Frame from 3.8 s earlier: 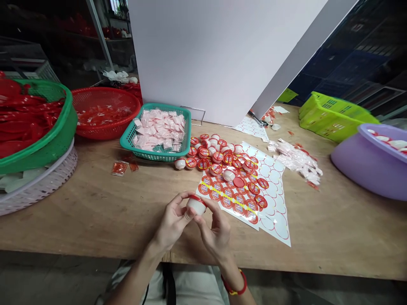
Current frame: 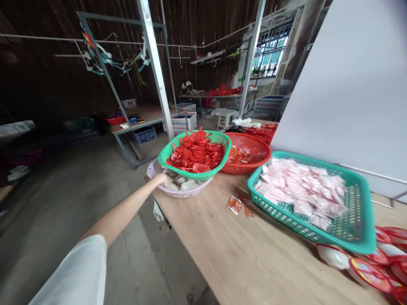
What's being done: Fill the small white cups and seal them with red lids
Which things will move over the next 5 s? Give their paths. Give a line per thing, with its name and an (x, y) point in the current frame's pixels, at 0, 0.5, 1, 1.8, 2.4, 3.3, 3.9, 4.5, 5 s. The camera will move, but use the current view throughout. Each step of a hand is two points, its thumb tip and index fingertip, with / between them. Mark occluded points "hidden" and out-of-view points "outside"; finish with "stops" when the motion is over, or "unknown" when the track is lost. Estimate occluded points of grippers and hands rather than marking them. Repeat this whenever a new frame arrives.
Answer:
stack of white cups: hidden (169, 182) (207, 212) (318, 273) (315, 271) (300, 247) stops
small white cup: hidden hidden hidden hidden hidden outside (241, 241) (247, 226) (237, 224)
pale pink sachet: hidden hidden hidden hidden hidden hidden hidden (270, 216) (251, 230)

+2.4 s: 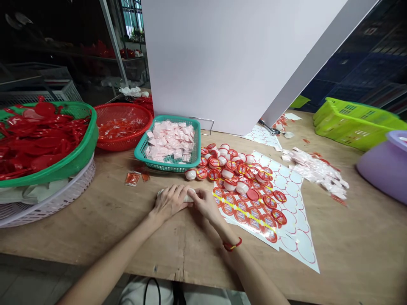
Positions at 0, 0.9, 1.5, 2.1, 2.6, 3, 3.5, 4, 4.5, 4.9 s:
stack of white cups: (181, 196) (174, 186) stops
small white cup: hidden (195, 219) (129, 217) (135, 199) (126, 203) (119, 207) (127, 209) (155, 212) (188, 216) (225, 223)
pale pink sachet: hidden hidden hidden (151, 178) (140, 200) (119, 206) (127, 209) hidden hidden hidden
orange seasoning packet: (146, 177) (146, 177) (146, 177) (146, 177) (146, 177) (145, 180) (137, 198) (153, 209) (187, 214) (223, 221)
left hand: (189, 202)/(188, 188) (200, 220)/(198, 208) (126, 213)/(136, 203) (127, 193)/(140, 189) unknown
right hand: (188, 189)/(188, 195) (217, 218)/(214, 206) (166, 155)/(163, 153) (157, 170)/(149, 170) (142, 197)/(135, 190) (145, 179)/(148, 181) (140, 190)/(135, 194) (158, 201)/(151, 203) (225, 206)/(219, 194) (255, 192)/(254, 194)

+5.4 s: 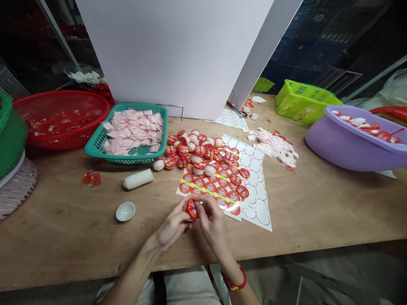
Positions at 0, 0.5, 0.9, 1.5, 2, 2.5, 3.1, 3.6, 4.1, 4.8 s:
small white cup: (191, 211) (185, 206) (183, 211) (191, 210) (165, 222) (179, 193) hidden hidden hidden hidden
small white cup: (125, 212) (125, 212) (125, 212) (125, 212) (125, 212) (127, 213) (128, 215) (136, 212) (66, 236) (81, 212)
red lid: (193, 208) (187, 203) (185, 205) (194, 201) (166, 226) (179, 190) hidden hidden hidden hidden
left hand: (193, 213)/(198, 195) (184, 202)/(190, 191) (186, 207)/(182, 199) (193, 211)/(193, 194) (161, 207)/(173, 210) (147, 209)/(145, 193) (130, 218)/(128, 205) (140, 216)/(137, 203) (76, 238)/(71, 223) (76, 208)/(91, 199)
right hand: (197, 201)/(193, 201) (188, 213)/(184, 196) (184, 217)/(181, 199) (193, 218)/(194, 201) (162, 238)/(165, 225) (173, 196)/(173, 191) (159, 190)/(158, 189) (209, 167)/(209, 165) (102, 161)/(99, 160) (127, 145)/(133, 148)

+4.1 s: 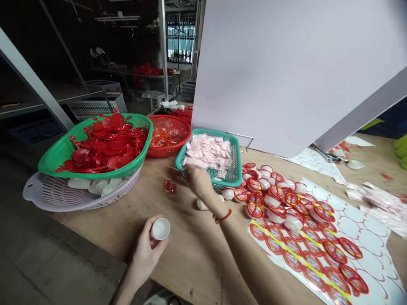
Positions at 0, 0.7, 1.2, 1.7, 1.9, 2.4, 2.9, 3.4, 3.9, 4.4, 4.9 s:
small white cup: (160, 229) (174, 213) (180, 216) (179, 220) (179, 222) (156, 215) (167, 217) (205, 231) (257, 251) (286, 261) (303, 269)
red lid: (335, 252) (335, 252) (335, 252) (335, 252) (335, 252) (335, 252) (335, 252) (335, 252) (330, 246) (269, 252) (274, 250)
pale pink sachet: hidden hidden (213, 166) (181, 213) (174, 214) (157, 215) (168, 217) hidden hidden hidden hidden
orange seasoning packet: hidden (170, 189) (170, 189) (170, 189) (170, 189) (172, 187) (175, 203) (206, 233) (254, 248) hidden hidden
left hand: (169, 236)/(163, 218) (178, 210)/(179, 204) (181, 212)/(185, 206) unknown
right hand: (190, 173)/(185, 171) (205, 163)/(208, 166) (214, 163)/(215, 164) (188, 209)/(182, 212) (185, 215)/(179, 220) (172, 190)/(168, 185) (184, 197)/(177, 199) (210, 237)/(198, 220) (331, 240)/(328, 236) (296, 276)/(288, 258) (291, 275)/(292, 256)

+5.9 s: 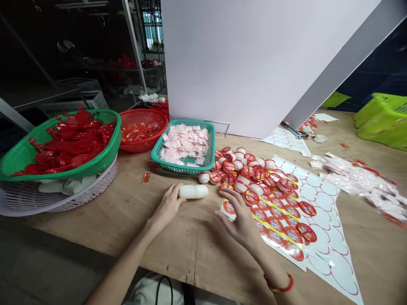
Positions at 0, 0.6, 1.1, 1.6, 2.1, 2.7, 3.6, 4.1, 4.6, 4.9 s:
stack of white cups: (193, 191) (190, 199) (199, 194) (206, 190) stops
small white cup: hidden hidden (163, 208) (148, 208) (153, 202) (152, 207) (129, 210) (163, 208) (215, 222) (247, 230)
pale pink sachet: hidden hidden hidden hidden hidden (158, 201) (129, 209) hidden hidden hidden
orange seasoning packet: (146, 177) (146, 177) (146, 177) (146, 177) (146, 177) (146, 177) (144, 179) (166, 207) (213, 224) (227, 227)
left hand: (183, 197)/(186, 186) (186, 204)/(187, 196) (162, 203)/(169, 198) (146, 201)/(154, 198) (149, 194)/(158, 193) (149, 195)/(158, 193) (136, 204)/(136, 202) (163, 195)/(172, 200) (222, 212)/(217, 210) (258, 221)/(247, 220)
right hand: (216, 209)/(217, 194) (185, 205)/(185, 193) (199, 195)/(197, 186) (200, 176)/(198, 173) (189, 153)/(190, 153) (160, 198)/(156, 202) (146, 179)/(146, 177) (172, 203)/(166, 200) (218, 224)/(208, 213) (258, 239)/(252, 225)

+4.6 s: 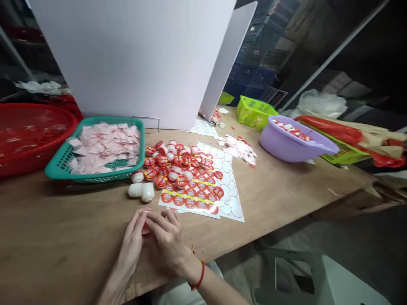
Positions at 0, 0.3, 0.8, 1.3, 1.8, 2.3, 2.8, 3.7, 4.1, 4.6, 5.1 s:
stack of white cups: (141, 191) (141, 191) (141, 191) (141, 191) (141, 191) (141, 191) (143, 193) (138, 210) (136, 189) (130, 193) (130, 193)
small white cup: (146, 225) (174, 217) (180, 218) (179, 218) (179, 213) (180, 221) (196, 185) (198, 187) (198, 187) (198, 187) hidden
small white cup: hidden hidden hidden hidden hidden hidden hidden (106, 231) (95, 236) (67, 241) (51, 241)
red lid: (218, 191) (218, 191) (219, 191) (182, 212) (181, 207) (181, 214) (196, 182) (199, 185) (199, 185) (199, 185) hidden
orange seasoning packet: (146, 227) (159, 223) (180, 217) hidden hidden hidden hidden hidden hidden hidden hidden
left hand: (150, 211)/(150, 211) (181, 205)/(176, 207) (186, 209)/(183, 209) (184, 208)/(181, 208) (178, 215)/(180, 199) (180, 221)/(178, 208) (135, 201)/(140, 185) (106, 214)/(108, 233) (87, 226)/(97, 238) (53, 237)/(72, 225) (33, 238)/(57, 224)
right hand: (150, 225)/(139, 219) (185, 219)/(180, 210) (217, 193)/(219, 191) (186, 219)/(179, 210) (180, 221)/(179, 208) (184, 226)/(181, 214) (192, 186)/(195, 185) (128, 224)/(132, 212) (138, 197)/(133, 183) (110, 164)/(111, 159) (110, 154)/(113, 154)

